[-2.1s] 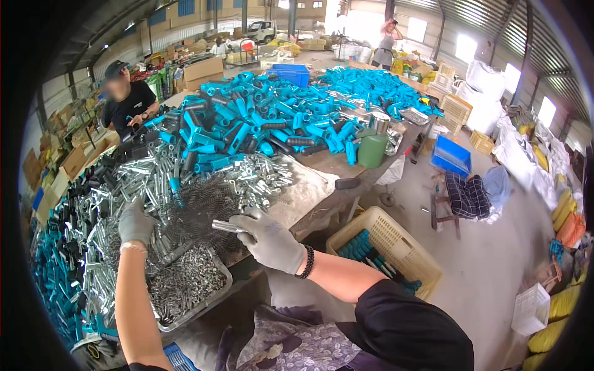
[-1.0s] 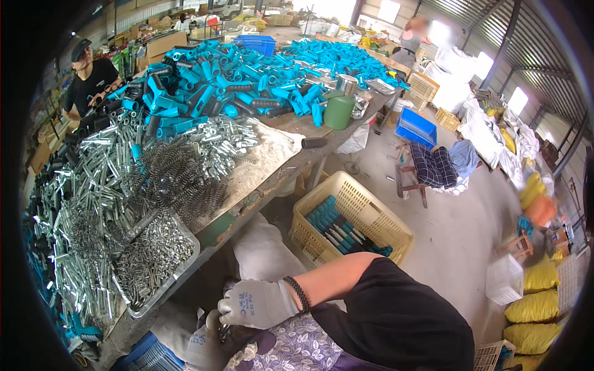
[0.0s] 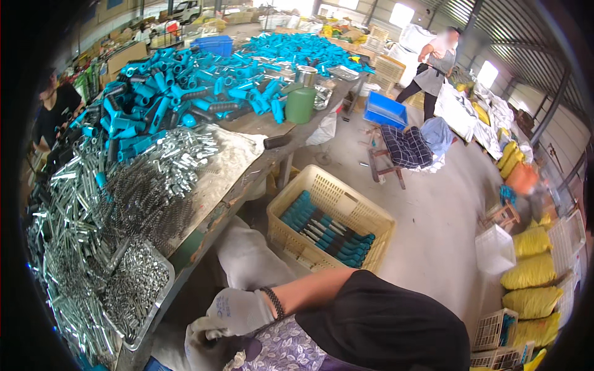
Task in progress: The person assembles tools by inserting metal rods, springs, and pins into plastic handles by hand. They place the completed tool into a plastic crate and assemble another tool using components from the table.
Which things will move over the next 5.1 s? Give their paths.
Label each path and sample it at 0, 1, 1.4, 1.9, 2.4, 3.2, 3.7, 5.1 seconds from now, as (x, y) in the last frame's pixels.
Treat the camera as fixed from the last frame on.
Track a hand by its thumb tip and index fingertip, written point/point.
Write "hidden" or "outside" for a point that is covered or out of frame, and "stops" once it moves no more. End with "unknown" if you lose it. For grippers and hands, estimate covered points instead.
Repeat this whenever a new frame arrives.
slotted silver metal tube: (213, 334) (218, 326) (215, 333) (222, 328) (228, 328) (224, 329) (200, 345) (160, 364)
narrow steel barrel tube: hidden hidden hidden (196, 330) (222, 344) (220, 342) (202, 359) outside
left hand: (222, 339)/(216, 325) (213, 336)/(205, 330) (212, 346)/(202, 340) (216, 343)/(208, 340) (227, 340)/(218, 336) (224, 342)/(214, 336) (204, 355)/(197, 350) outside
right hand: (217, 336)/(202, 332) (219, 328)/(223, 319) (223, 345)/(215, 338) (221, 341)/(222, 332) (231, 335)/(223, 328) (231, 334)/(220, 328) (205, 337)/(190, 328) (125, 255)/(117, 245)

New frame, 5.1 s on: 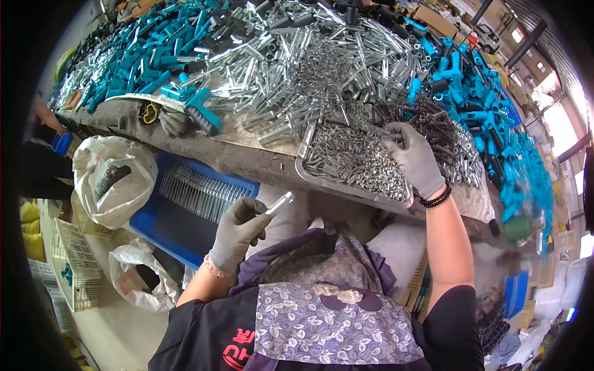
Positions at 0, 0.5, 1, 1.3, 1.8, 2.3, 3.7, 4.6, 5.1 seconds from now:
slotted silver metal tube: (280, 204) (301, 201) (386, 101) (394, 175) hidden hidden (325, 260) (314, 225) (309, 227)
narrow steel barrel tube: (265, 217) (283, 227) (366, 119) hidden hidden hidden hidden hidden hidden
thin small coil spring: hidden hidden (408, 150) hidden hidden hidden (352, 248) hidden hidden
thin steel rod: hidden hidden hidden hidden hidden hidden hidden (211, 196) (250, 216)
left hand: (267, 217)/(262, 212) (283, 215)/(290, 203) (385, 165)/(393, 118) (397, 175)/(385, 175) (402, 168)/(395, 180) (407, 178)/(393, 188) (312, 271)/(305, 259) (219, 207)/(222, 202) (239, 227)/(238, 221)
right hand: (388, 143)/(389, 129) (412, 122)/(413, 114) (419, 141)/(398, 149) (414, 189)/(410, 175) (409, 187)/(412, 178) (412, 195)/(419, 183) (358, 253)/(357, 238) (317, 228)/(318, 207) (297, 234)/(290, 212)

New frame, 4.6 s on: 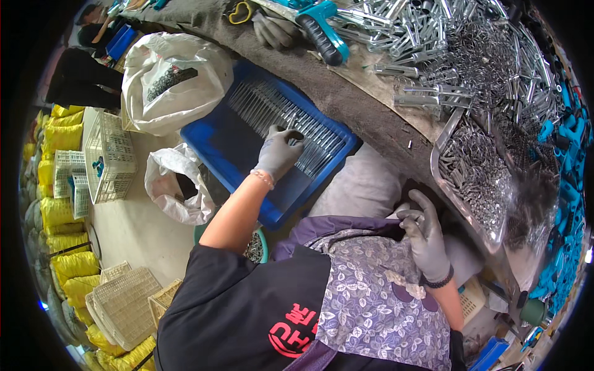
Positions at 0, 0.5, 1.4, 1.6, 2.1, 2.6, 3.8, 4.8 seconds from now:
slotted silver metal tube: (401, 214) (400, 221) (420, 269) (415, 269) (417, 267) (415, 255) (411, 246) (376, 256)
narrow steel barrel tube: hidden hidden (401, 264) (395, 264) (395, 261) (400, 252) (381, 248) (367, 255)
thin small coil spring: hidden hidden (433, 269) (431, 271) (431, 269) (429, 258) (427, 246) hidden
thin steel rod: (291, 127) (337, 174) (448, 275) (445, 273) (434, 270) hidden hidden hidden
teal slotted plastic sleeve: hidden hidden hidden hidden hidden hidden (457, 258) (409, 265)
left hand: (297, 143)/(303, 137) (319, 182)/(320, 174) (403, 277)/(411, 258) (395, 277)/(406, 256) (395, 274)/(403, 255) (394, 259)/(405, 246) (394, 243)/(395, 238) (393, 244)/(394, 233)
right hand: (404, 222)/(411, 196) (384, 222)/(388, 195) (439, 274)/(442, 273) (435, 273)/(438, 271) (437, 269)/(436, 262) (496, 272)/(503, 258) (457, 281)/(462, 257) (423, 270)/(424, 265)

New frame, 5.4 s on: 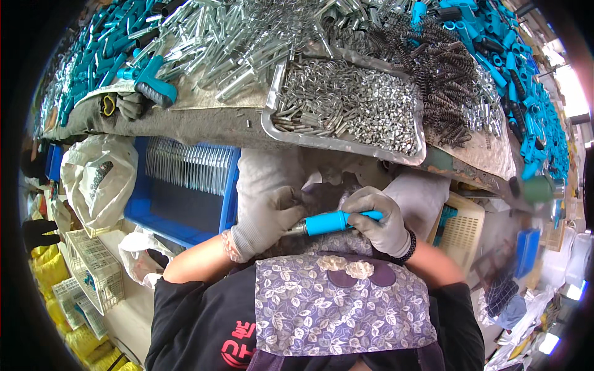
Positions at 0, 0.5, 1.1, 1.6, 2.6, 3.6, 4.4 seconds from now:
narrow steel barrel tube: (289, 233) hidden hidden hidden hidden hidden (305, 238)
teal slotted plastic sleeve: (336, 221) (331, 218) (324, 205) (320, 202) (332, 212) (341, 170) (320, 180)
small steel pin: hidden hidden (340, 104) (341, 109) (330, 220) hidden hidden
left hand: (305, 212)/(308, 203) (323, 237)/(330, 204) (316, 211)/(328, 203) (312, 208)/(323, 200) (322, 230)/(327, 206) (333, 199)/(334, 160) (312, 176)/(331, 181)
right hand: (349, 219)/(350, 214) (325, 220)/(329, 209) (358, 117)/(353, 110) (355, 112)/(349, 102) (335, 226)/(335, 199) (341, 190)/(352, 182) (406, 133)/(404, 129)

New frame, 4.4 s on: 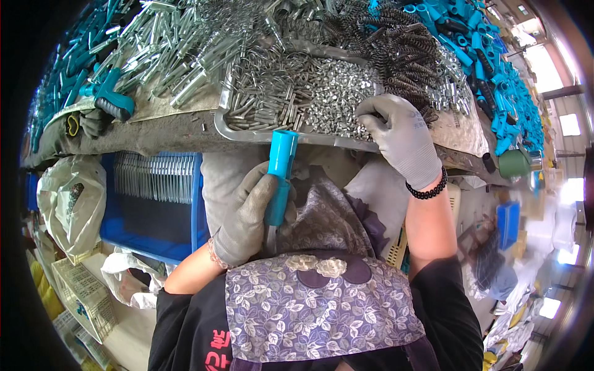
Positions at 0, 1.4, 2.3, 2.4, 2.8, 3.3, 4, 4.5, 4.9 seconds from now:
teal slotted plastic sleeve: (279, 176) (287, 188) (280, 178) (276, 189) (268, 171) (294, 167) (354, 239) (343, 201) (334, 207)
small metal catch piece: (359, 115) (296, 199) hidden hidden hidden hidden hidden hidden hidden
black plastic collar: outside outside outside outside (408, 3) (411, 117) (367, 207) (352, 177) (352, 188)
dark large coil spring: hidden hidden hidden hidden hidden hidden hidden (459, 121) (409, 179)
left hand: (270, 173)/(292, 176) (252, 184)/(305, 188) (266, 183)/(293, 178) (262, 204)/(289, 191) (244, 163)/(286, 167) (285, 175)/(292, 166) (360, 241)/(361, 225) (355, 189)/(348, 183) (345, 182)/(339, 200)
right hand: (366, 119)/(364, 115) (294, 205)/(301, 186) (363, 120)/(359, 119) (391, 16)/(388, 22) (415, 13)/outside (436, 109)/(395, 110) (374, 239)/(362, 182) (462, 122)/(467, 119) (427, 176)/(425, 163)

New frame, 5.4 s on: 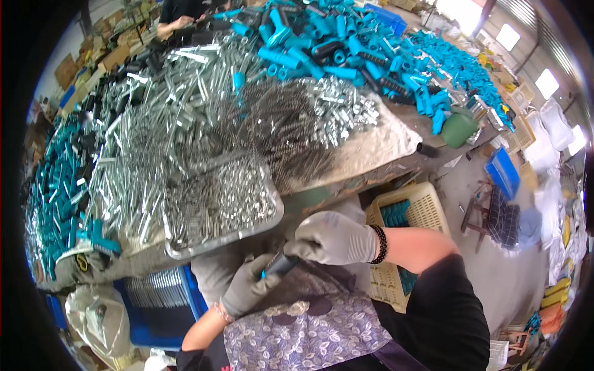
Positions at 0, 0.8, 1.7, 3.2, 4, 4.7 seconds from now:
teal slotted plastic sleeve: (270, 271) (260, 267) (249, 302) (259, 298) (251, 297) (226, 315)
black plastic collar: (282, 264) (264, 261) (258, 298) (270, 293) (260, 294) (206, 316)
dark large coil spring: (295, 253) (278, 249) hidden hidden hidden hidden
teal and black pistol-grip handle: hidden (374, 53) (299, 273) (301, 270) (290, 272) (161, 319)
left hand: (282, 283)/(280, 260) (260, 277)/(267, 264) (266, 316)/(267, 290) (275, 309)/(271, 280) (269, 303)/(269, 274) (249, 318)/(255, 313)
right hand: (296, 252)/(305, 245) (380, 64)/(385, 53) (307, 288)/(292, 264) (304, 245)/(283, 230) (306, 249)/(276, 233) (337, 93)/(331, 86)

